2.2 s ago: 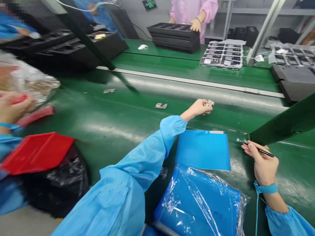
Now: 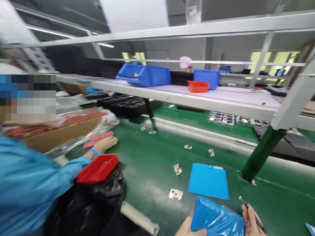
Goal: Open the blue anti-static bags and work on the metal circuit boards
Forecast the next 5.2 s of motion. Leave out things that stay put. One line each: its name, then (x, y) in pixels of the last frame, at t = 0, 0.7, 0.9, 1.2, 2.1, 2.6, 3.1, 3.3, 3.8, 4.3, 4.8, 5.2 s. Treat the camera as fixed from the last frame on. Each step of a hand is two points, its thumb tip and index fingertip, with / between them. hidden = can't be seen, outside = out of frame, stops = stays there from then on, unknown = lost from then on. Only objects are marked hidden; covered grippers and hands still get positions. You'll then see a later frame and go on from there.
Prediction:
black tweezers: (255, 218) (260, 217) (256, 213) (263, 203) (247, 187) (247, 186) (231, 201) (227, 209) stops
plastic-wrapped pack of blue bags: hidden (153, 168) (149, 172) (149, 174) stops
metal circuit board: (212, 153) (212, 153) (212, 153) (212, 153) (220, 154) (223, 153) (209, 204) (207, 203) (207, 206) stops
small gray adhesive pad: (240, 198) (245, 198) (242, 196) (248, 190) (234, 180) (234, 179) (216, 203) (212, 209) hidden hidden hidden hidden
right hand: (246, 207)/(247, 207) (251, 207)/(253, 208) (250, 207)/(254, 209) (255, 199)/(259, 200) (241, 182)/(241, 182) (241, 180)/(240, 182) (223, 198)/(223, 200) (218, 206)/(219, 208) (216, 205)/(218, 209) (216, 204)/(218, 208) (217, 205)/(218, 206) (219, 207)/(218, 205)

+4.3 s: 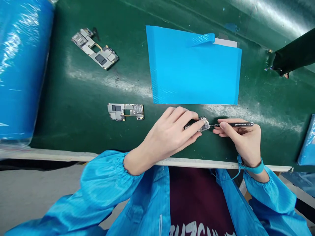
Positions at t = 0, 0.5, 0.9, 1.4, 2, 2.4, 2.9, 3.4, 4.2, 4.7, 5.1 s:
black tweezers: (233, 125) (233, 124) (237, 128) (235, 133) (236, 133) (236, 134) (237, 132) (234, 126) stops
left hand: (196, 130)/(203, 125) (197, 129)/(203, 125) (201, 129)/(205, 124) (203, 127)/(202, 134) (204, 127)/(201, 134) (204, 127)/(202, 134) (202, 123)/(207, 125) (197, 130)/(206, 123) stops
right hand: (218, 122)/(218, 122) (218, 122)/(218, 121) (223, 126)/(222, 123) (219, 134)/(221, 127) (220, 134)/(223, 127) (221, 133)/(222, 128) (223, 129)/(222, 127) (220, 125)/(219, 123) stops

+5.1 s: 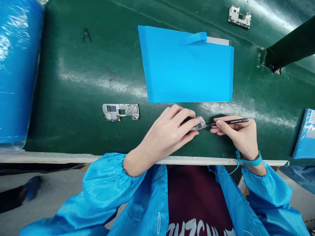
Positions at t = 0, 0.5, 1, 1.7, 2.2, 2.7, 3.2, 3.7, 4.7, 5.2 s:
black tweezers: (227, 122) (227, 122) (228, 122) (229, 123) (229, 123) (228, 123) (230, 124) (242, 125) (253, 128) (253, 127)
metal circuit board: (196, 123) (196, 123) (196, 123) (197, 123) (197, 123) (197, 124) (198, 124) (202, 124) (204, 128) outside
left hand: (195, 128)/(200, 121) (194, 128)/(200, 122) (193, 129)/(203, 124) (191, 128)/(202, 125) (192, 130)/(204, 126) (193, 128)/(202, 124) (191, 127)/(202, 124) (192, 126)/(203, 125) (188, 129)/(197, 112) (245, 7)/(246, 8)
right hand: (214, 121)/(214, 120) (214, 121)/(214, 120) (214, 120)/(214, 120) (216, 122)/(216, 121) (215, 121)/(215, 122) (215, 122)/(215, 121) (217, 123)/(217, 122) (231, 122)/(231, 120) (246, 124)/(241, 122) (250, 125)/(242, 122)

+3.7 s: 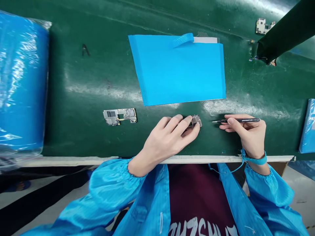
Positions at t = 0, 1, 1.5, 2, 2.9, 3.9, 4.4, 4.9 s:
black tweezers: (237, 121) (250, 123) (251, 122) (250, 122) (273, 34) (241, 49) (241, 48) (239, 49)
metal circuit board: (193, 122) (192, 126) outside outside stops
metal circuit board: hidden outside outside (160, 31) (200, 118) stops
left hand: (188, 125)/(198, 123) (185, 128)/(192, 111) outside/(231, 1) outside (194, 119)/(196, 121) (200, 85)/(208, 68) stops
right hand: (226, 119)/(226, 117) (242, 119)/(238, 117) (247, 120)/(240, 118) (246, 119)/(239, 117) (262, 21)/(250, 39) (228, 38)/(226, 51) (227, 38)/(225, 50) (224, 41)/(224, 49)

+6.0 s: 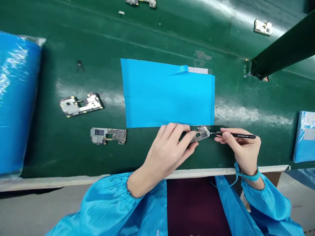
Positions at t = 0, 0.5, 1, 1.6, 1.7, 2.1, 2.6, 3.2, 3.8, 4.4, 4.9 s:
black tweezers: (234, 135) (232, 138) (237, 139) (231, 150) (229, 150) (225, 148) (225, 152) (228, 152) (228, 154) (228, 155) (225, 154)
metal circuit board: (199, 134) (199, 135) (203, 145) stops
left hand: (193, 138)/(194, 134) (191, 140)/(196, 134) (201, 164)/(207, 154) (198, 147)/(197, 141) (200, 149)/(196, 145) (194, 150)/(197, 147) (194, 150)/(199, 147) (196, 148)/(198, 144) (198, 146)/(198, 151) (195, 147)/(197, 144) (194, 148)/(196, 145)
right hand: (221, 132)/(221, 130) (218, 135)/(218, 134) (224, 135)/(223, 134) (217, 144)/(218, 141) (215, 145)/(216, 142) (212, 144)/(213, 142) (211, 147)/(214, 146) (214, 148)/(218, 149) (214, 152)/(219, 151) (214, 150)/(219, 151) (212, 148)/(215, 149)

